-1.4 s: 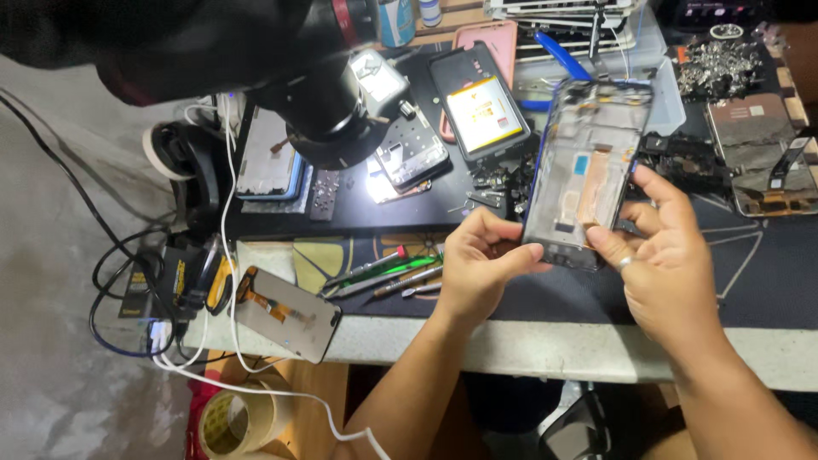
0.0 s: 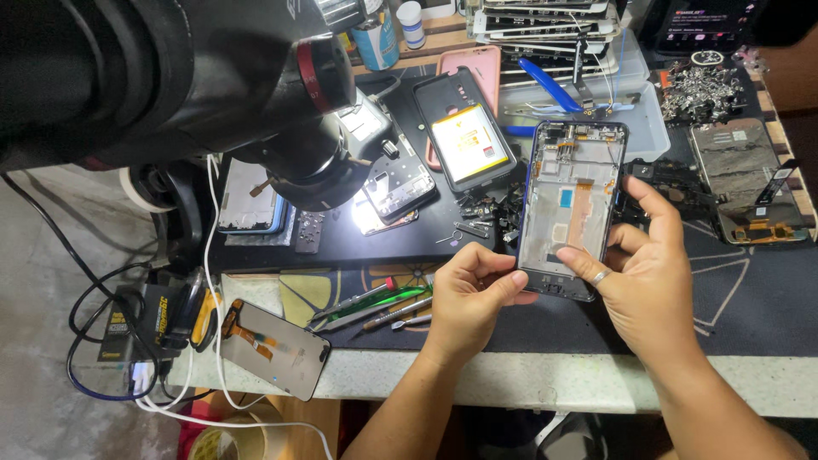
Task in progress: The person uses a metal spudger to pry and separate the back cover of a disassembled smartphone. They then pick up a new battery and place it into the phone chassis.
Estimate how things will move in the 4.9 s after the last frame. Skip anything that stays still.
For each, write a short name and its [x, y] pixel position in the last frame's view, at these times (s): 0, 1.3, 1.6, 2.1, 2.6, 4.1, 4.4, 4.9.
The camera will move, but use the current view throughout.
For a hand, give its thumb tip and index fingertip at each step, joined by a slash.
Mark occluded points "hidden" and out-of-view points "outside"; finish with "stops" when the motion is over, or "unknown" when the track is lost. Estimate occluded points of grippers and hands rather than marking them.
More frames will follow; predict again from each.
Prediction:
open smartphone chassis with orange flex cable: [571, 208] [589, 212] [588, 208] [591, 202] [596, 214] [616, 227] [621, 223] [635, 216]
white phone battery with yellow edges: [469, 143] [486, 144] [475, 136] [493, 108] [621, 269] [619, 255] [621, 252] [627, 243]
left hand: [520, 274]/[513, 268] [493, 165]/[480, 119] [492, 173]/[459, 99] [489, 104]/[497, 73] [605, 233]/[629, 235] [612, 228]/[628, 205] [620, 232]/[636, 205] [630, 223]/[628, 186]
right hand: [566, 255]/[624, 183] [611, 231]/[629, 198] [612, 228]/[621, 198] [617, 222]/[620, 196] [638, 252]/[642, 213] [664, 245]/[653, 223] [638, 258]/[655, 218] [657, 255]/[670, 212]

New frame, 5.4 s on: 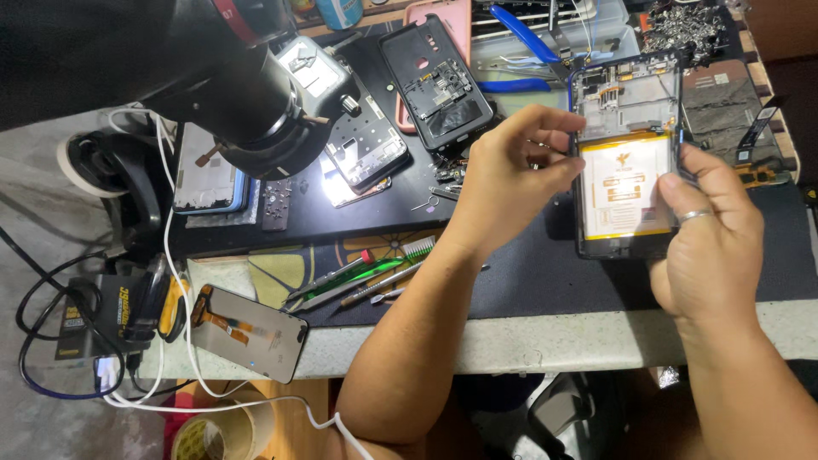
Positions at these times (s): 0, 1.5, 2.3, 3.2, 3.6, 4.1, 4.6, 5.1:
open smartphone chassis with orange flex cable: [628, 156] [605, 175] [612, 186] [629, 194] [621, 178] [628, 185] [626, 187] [619, 184]
white phone battery with yellow edges: [625, 187] [574, 70] [636, 106] [635, 118] [651, 166] [646, 186] [638, 201] [630, 202]
left hand: [579, 168]/[581, 126] [520, 109]/[512, 85] [560, 123]/[555, 110] [565, 130]/[561, 117] [591, 159]/[594, 136] [591, 179]/[609, 142] [593, 183]/[600, 155] [587, 187]/[596, 162]
right hand: [672, 177]/[670, 148] [642, 183]/[665, 159] [654, 167]/[670, 174] [683, 166]/[689, 165] [680, 181]/[674, 147] [681, 169]/[665, 156] [673, 166]/[658, 156] [672, 163]/[658, 151]

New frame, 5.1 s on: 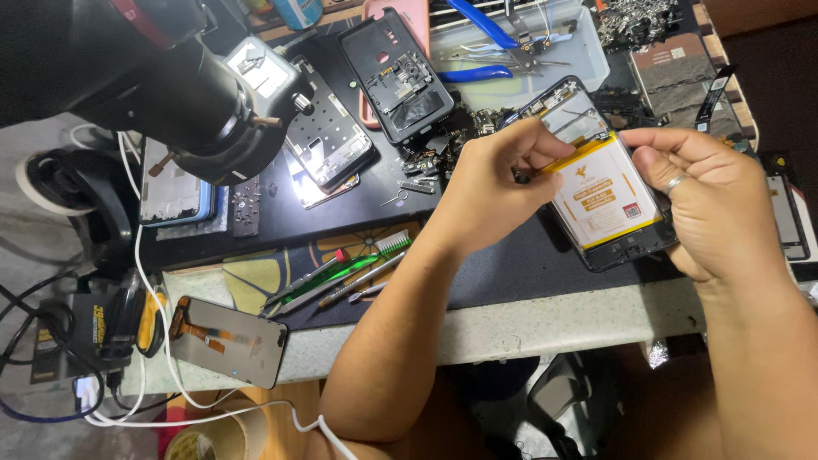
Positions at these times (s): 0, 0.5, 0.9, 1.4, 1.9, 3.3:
open smartphone chassis with orange flex cable: [591, 174] [589, 169] [585, 166] [592, 176] [594, 182] [575, 143]
white phone battery with yellow edges: [599, 192] [598, 188] [606, 185] [608, 183] [612, 200] [575, 171]
left hand: [556, 180]/[563, 154] [574, 191]/[565, 150] [583, 197]/[585, 148] [581, 197]/[592, 132] [579, 207]/[577, 160] [546, 164]/[530, 107]
right hand: [639, 149]/[625, 138] [645, 145]/[631, 134] [651, 139]/[633, 131] [649, 144]/[634, 136] [643, 153]/[628, 145] [607, 160]/[602, 129]

